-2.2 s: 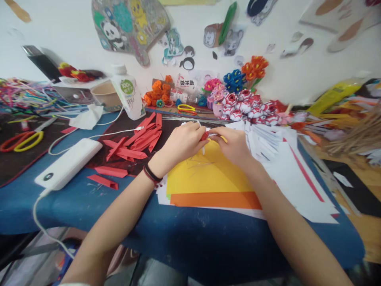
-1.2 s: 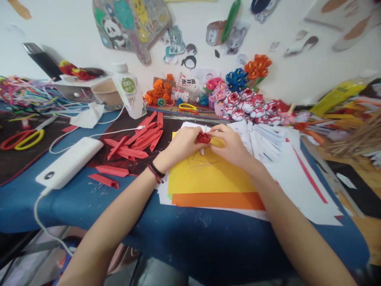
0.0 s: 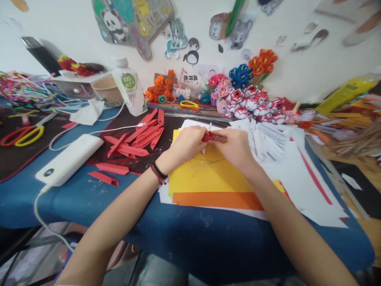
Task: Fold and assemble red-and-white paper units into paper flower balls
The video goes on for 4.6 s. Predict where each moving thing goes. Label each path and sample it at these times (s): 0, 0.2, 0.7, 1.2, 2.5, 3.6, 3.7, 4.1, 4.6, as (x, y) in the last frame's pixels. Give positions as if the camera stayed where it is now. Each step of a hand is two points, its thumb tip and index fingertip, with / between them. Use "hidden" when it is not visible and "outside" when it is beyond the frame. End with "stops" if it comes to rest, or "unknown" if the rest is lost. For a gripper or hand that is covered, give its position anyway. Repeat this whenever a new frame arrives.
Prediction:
red-and-white paper flower ball: (207, 137) (207, 137) (208, 137) (209, 135) (207, 136) (217, 129) stops
left hand: (207, 140)/(202, 140) (206, 141)/(204, 139) (206, 140)/(203, 139) (205, 139)/(203, 138) (206, 139)/(203, 134) (215, 134)/(215, 129) (216, 134)/(216, 129) (215, 135)/(218, 126) (216, 136)/(215, 132)
right hand: (212, 141)/(205, 138) (212, 142)/(205, 137) (211, 141)/(206, 136) (211, 134)/(211, 136) (207, 139)/(207, 133) (222, 121)/(223, 125) stops

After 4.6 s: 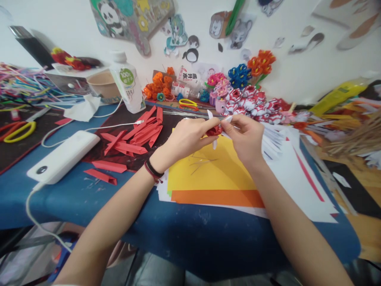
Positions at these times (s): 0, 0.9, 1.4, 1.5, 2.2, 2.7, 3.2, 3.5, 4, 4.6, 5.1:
left hand: (216, 134)/(214, 131) (209, 126)/(215, 116) (209, 125)/(218, 118) (209, 127)/(218, 119) (211, 128)/(219, 116) (219, 130)/(220, 117) (222, 132)/(224, 123) (223, 134)/(224, 117) (222, 132)/(220, 121) (221, 133)/(216, 123) (222, 134)/(216, 126)
right hand: (221, 120)/(222, 123) (218, 124)/(220, 123) (220, 125)/(218, 124) (219, 126)/(218, 125) (222, 120)/(221, 119) (220, 125)/(218, 116) (225, 129)/(223, 116) (225, 123)/(219, 116) (223, 123)/(219, 122) (220, 125)/(220, 123) (219, 128)/(219, 125)

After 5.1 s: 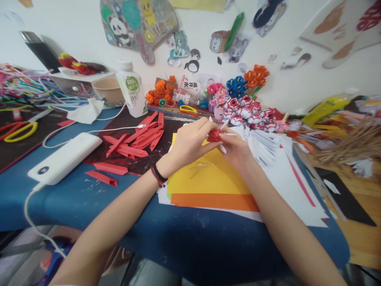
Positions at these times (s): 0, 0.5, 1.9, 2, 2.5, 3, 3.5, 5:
red-and-white paper flower ball: (215, 136) (216, 137) (217, 132) (216, 132) (215, 132) (210, 135) (211, 139) (207, 133)
left hand: (221, 140)/(215, 133) (221, 143)/(218, 132) (222, 137)/(224, 123) (220, 135)/(221, 123) (217, 134)/(218, 120) (210, 138)/(214, 126) (201, 140)/(205, 133) (200, 132)/(198, 138)
right hand: (218, 135)/(218, 132) (219, 136)/(218, 133) (218, 128)/(218, 131) (217, 128)/(219, 133) (216, 130)/(217, 132) (214, 139)/(213, 134) (217, 138)/(215, 129) (209, 138)/(209, 139)

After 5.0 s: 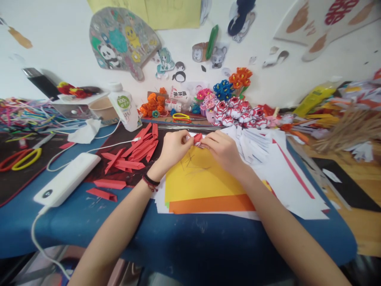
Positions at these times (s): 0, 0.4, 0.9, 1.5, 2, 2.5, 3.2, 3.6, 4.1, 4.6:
red-and-white paper flower ball: (198, 139) (199, 139) (198, 138) (202, 141) (203, 140) (204, 137) (202, 142) (204, 141) (207, 142) (205, 139)
left hand: (191, 139)/(191, 145) (192, 139)/(192, 145) (195, 140)/(192, 145) (201, 143)/(203, 141) (201, 143)/(204, 141) (199, 142)/(199, 146) (202, 148)/(198, 153) (204, 147)/(201, 146) (206, 144)/(203, 146) (204, 140)/(202, 141)
right hand: (200, 144)/(200, 144) (199, 146)/(199, 145) (206, 143)/(203, 145) (207, 143)/(206, 147) (207, 143)/(206, 147) (206, 143)/(205, 150) (208, 147)/(206, 155) (208, 142)/(206, 146) (215, 141)/(207, 144) (203, 140)/(207, 142)

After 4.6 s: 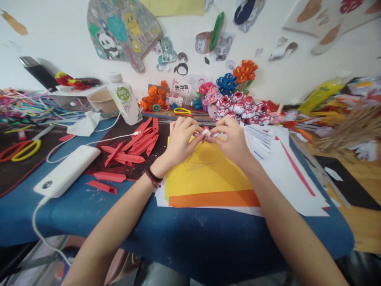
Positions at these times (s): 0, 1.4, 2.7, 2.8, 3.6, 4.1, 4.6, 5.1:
red-and-white paper flower ball: (207, 133) (205, 133) (197, 138) (197, 138) (202, 128) (200, 132) (203, 137) (201, 133)
left hand: (205, 134)/(203, 135) (202, 132)/(200, 134) (194, 134)/(192, 136) (194, 134)/(193, 136) (194, 136)/(191, 141) (191, 137)/(190, 140) (203, 141)/(203, 139) (208, 145)/(191, 149)
right hand: (205, 134)/(208, 137) (206, 135)/(207, 140) (204, 143)/(206, 148) (204, 143)/(206, 149) (202, 138)/(206, 142) (200, 140)/(204, 137) (202, 141)/(203, 140) (207, 135)/(210, 138)

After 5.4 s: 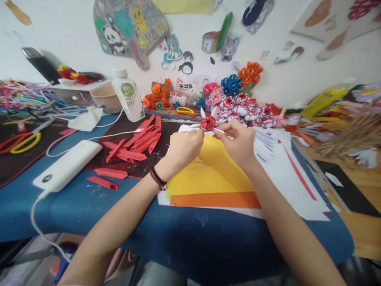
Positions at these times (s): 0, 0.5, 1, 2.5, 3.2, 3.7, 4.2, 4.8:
red-and-white paper flower ball: (208, 124) (212, 122) (213, 126) (214, 128) (202, 131) (201, 134) (204, 125) (204, 125)
left hand: (201, 135)/(197, 138) (194, 132)/(196, 138) (194, 133)/(195, 138) (206, 136)/(201, 140) (197, 138)/(192, 138) (196, 138)/(195, 134) (198, 129)/(200, 120) (197, 130)/(198, 123)
right hand: (215, 131)/(218, 133) (224, 125)/(230, 124) (217, 132)/(216, 131) (220, 134)/(220, 138) (208, 143)/(219, 141) (207, 144)/(209, 149) (209, 139)/(209, 140) (213, 136)/(210, 138)

